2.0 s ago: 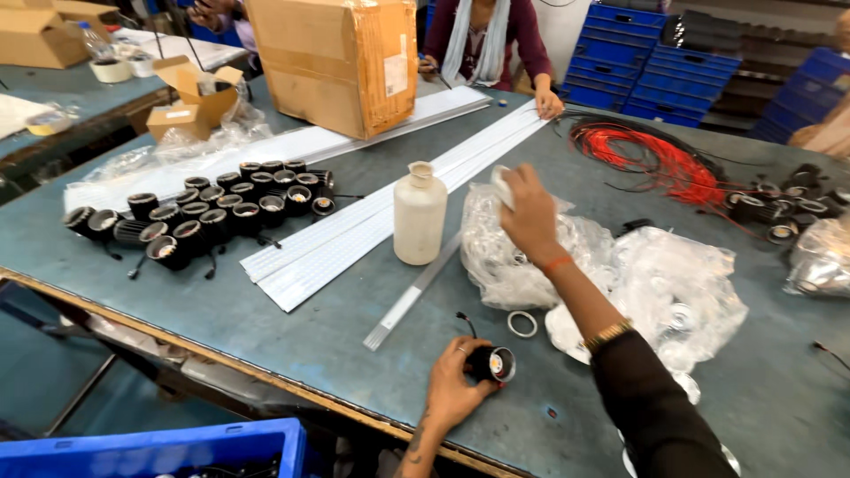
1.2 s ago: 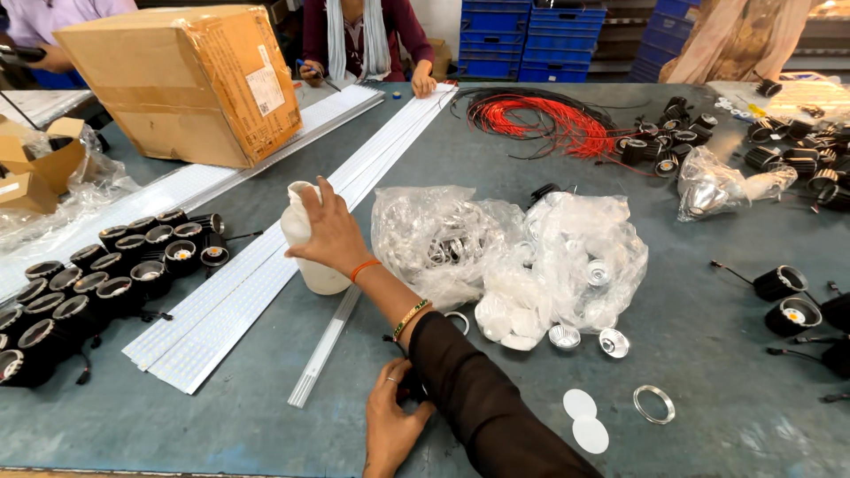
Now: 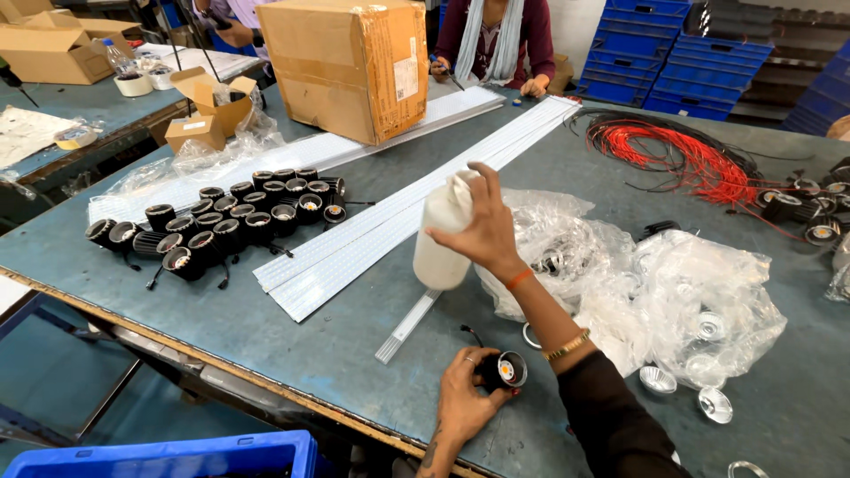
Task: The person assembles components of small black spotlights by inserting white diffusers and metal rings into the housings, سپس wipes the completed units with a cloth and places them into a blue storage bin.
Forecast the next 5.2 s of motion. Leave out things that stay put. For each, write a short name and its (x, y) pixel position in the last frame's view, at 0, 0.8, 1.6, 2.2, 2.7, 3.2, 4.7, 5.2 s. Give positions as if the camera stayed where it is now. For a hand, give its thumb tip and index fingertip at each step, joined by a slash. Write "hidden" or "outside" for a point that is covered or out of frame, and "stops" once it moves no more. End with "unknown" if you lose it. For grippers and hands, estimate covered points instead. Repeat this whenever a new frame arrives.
translucent plastic bottle: (445, 236) (471, 277) stops
white wiping cloth: (465, 183) (532, 247) (522, 403) (539, 402) (545, 390) (552, 369) (703, 358) (703, 358)
black spotlight housing: (502, 370) (509, 383) (512, 393) (521, 393) (524, 394) (518, 388) (508, 387) (499, 387)
left hand: (514, 392)/(498, 355) (516, 403)/(507, 363) (515, 405)/(515, 365) (513, 408)/(520, 366) (514, 408)/(521, 366) (518, 405)/(518, 364) (522, 404)/(514, 364) (518, 402)/(509, 361)
right hand: (432, 232)/(463, 179) (543, 241)/(524, 237) (508, 425)/(517, 400) (525, 429)/(529, 403) (552, 425)/(532, 407) (556, 412)/(529, 393) (724, 401)/(745, 371) outside

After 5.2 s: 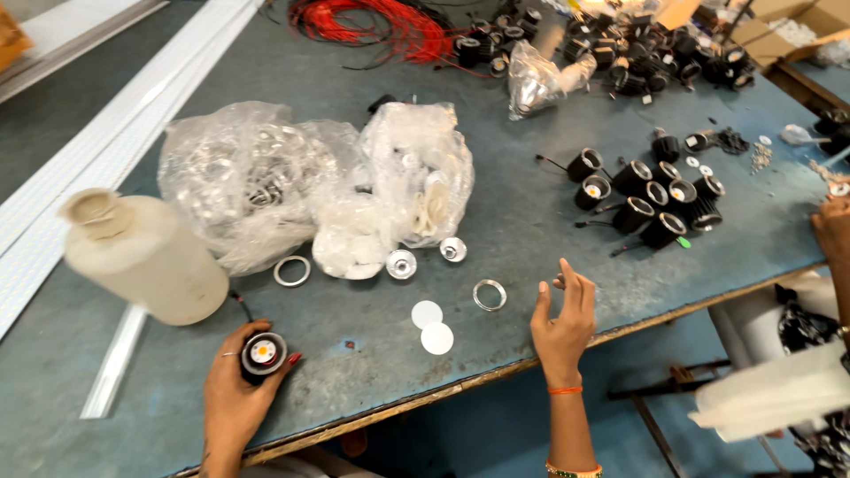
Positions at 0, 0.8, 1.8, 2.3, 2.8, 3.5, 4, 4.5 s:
black spotlight housing: (263, 356) (256, 365) hidden hidden hidden (310, 356) (300, 346) (286, 347)
right hand: (545, 283)/(562, 259) (655, 245)/(655, 249) (636, 285)/(655, 301) (629, 306)/(647, 322) (634, 280)/(651, 296) (617, 260)/(623, 271) (603, 219)/(611, 235) (410, 277)/(412, 244)

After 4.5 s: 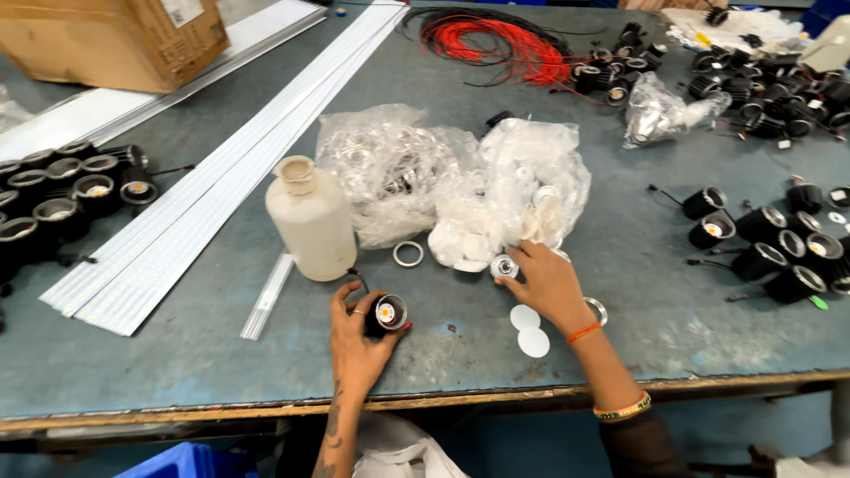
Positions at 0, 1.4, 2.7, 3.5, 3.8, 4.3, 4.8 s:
black spotlight housing: (385, 315) (413, 323) stops
silver reflector cup: (505, 267) (470, 311) (422, 331) (422, 329) (422, 328) (423, 328) (428, 326)
left hand: (407, 327)/(382, 295) (437, 341)/(413, 305) (426, 348)/(416, 307) stops
right hand: (500, 278)/(507, 248) (471, 331)/(474, 317) (427, 350)/(409, 320) (425, 351)/(409, 318) (425, 351)/(409, 321) (429, 347)/(411, 321) (435, 344)/(417, 313)

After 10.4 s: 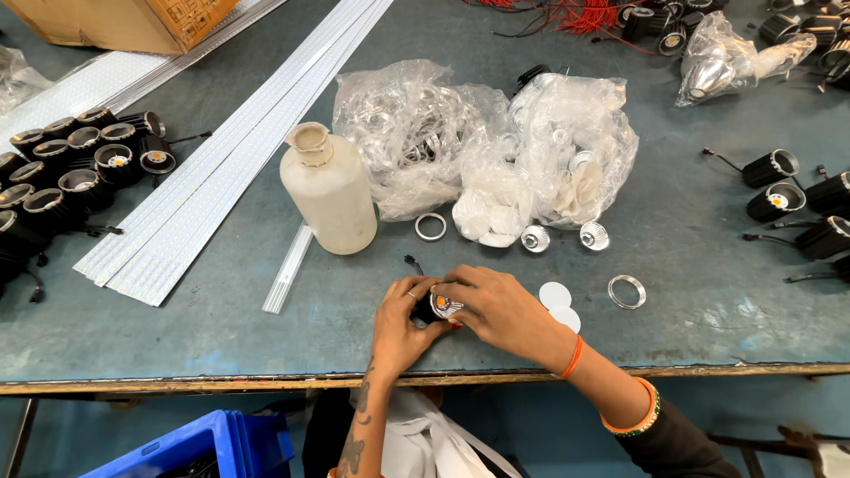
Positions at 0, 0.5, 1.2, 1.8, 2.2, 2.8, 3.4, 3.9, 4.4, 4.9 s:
black spotlight housing: (434, 305) (436, 304) (439, 304) (411, 289) (423, 296) (434, 295) (431, 295) (430, 286) (424, 294) (429, 289)
silver reflector cup: (446, 304) (446, 303) (445, 304) (411, 277) (424, 282) (431, 274) (432, 277) (433, 271) (431, 288) (437, 285)
left hand: (454, 325)/(438, 283) (450, 324)/(440, 284) (454, 322)/(436, 280) (431, 293)/(412, 263) (434, 296)/(416, 268) (418, 266)/(429, 272) (411, 263)/(425, 273) (441, 282)/(421, 254) (443, 306)/(421, 275) (446, 305)/(425, 271)
right hand: (456, 319)/(436, 292) (453, 320)/(434, 292) (446, 324)/(433, 289) (445, 323)/(434, 275) (434, 327)/(435, 276) (440, 323)/(447, 267) (436, 327)/(444, 276) (445, 317)/(449, 271) (450, 318)/(439, 275) (590, 308)/(597, 283)

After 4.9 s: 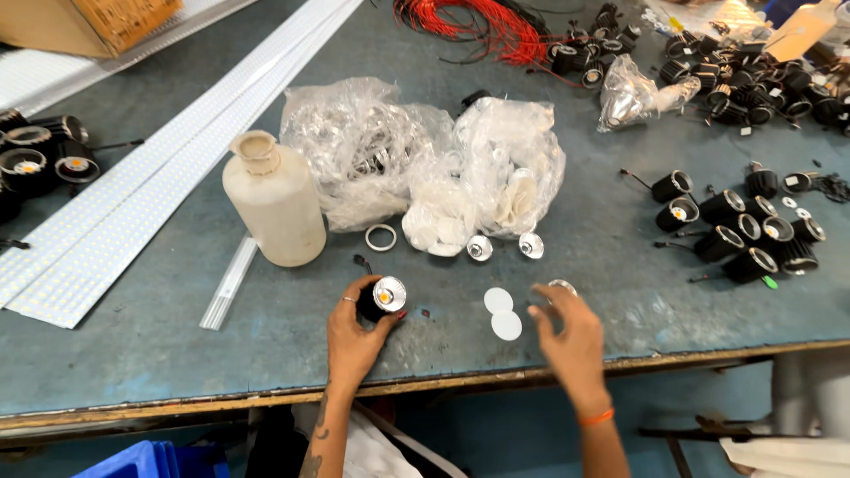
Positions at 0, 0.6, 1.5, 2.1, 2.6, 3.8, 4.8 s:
silver metal ring: (562, 291) (540, 291) (444, 323) stops
white diffuser disc: (506, 325) (506, 325) (509, 330) (506, 324) (492, 321) (443, 321) (437, 319)
right hand: (530, 310)/(536, 287) (525, 304)/(542, 270) (499, 340)/(511, 307) (507, 319)/(509, 292) (500, 318)/(500, 295) (454, 345)/(444, 330) (436, 341)/(442, 296)

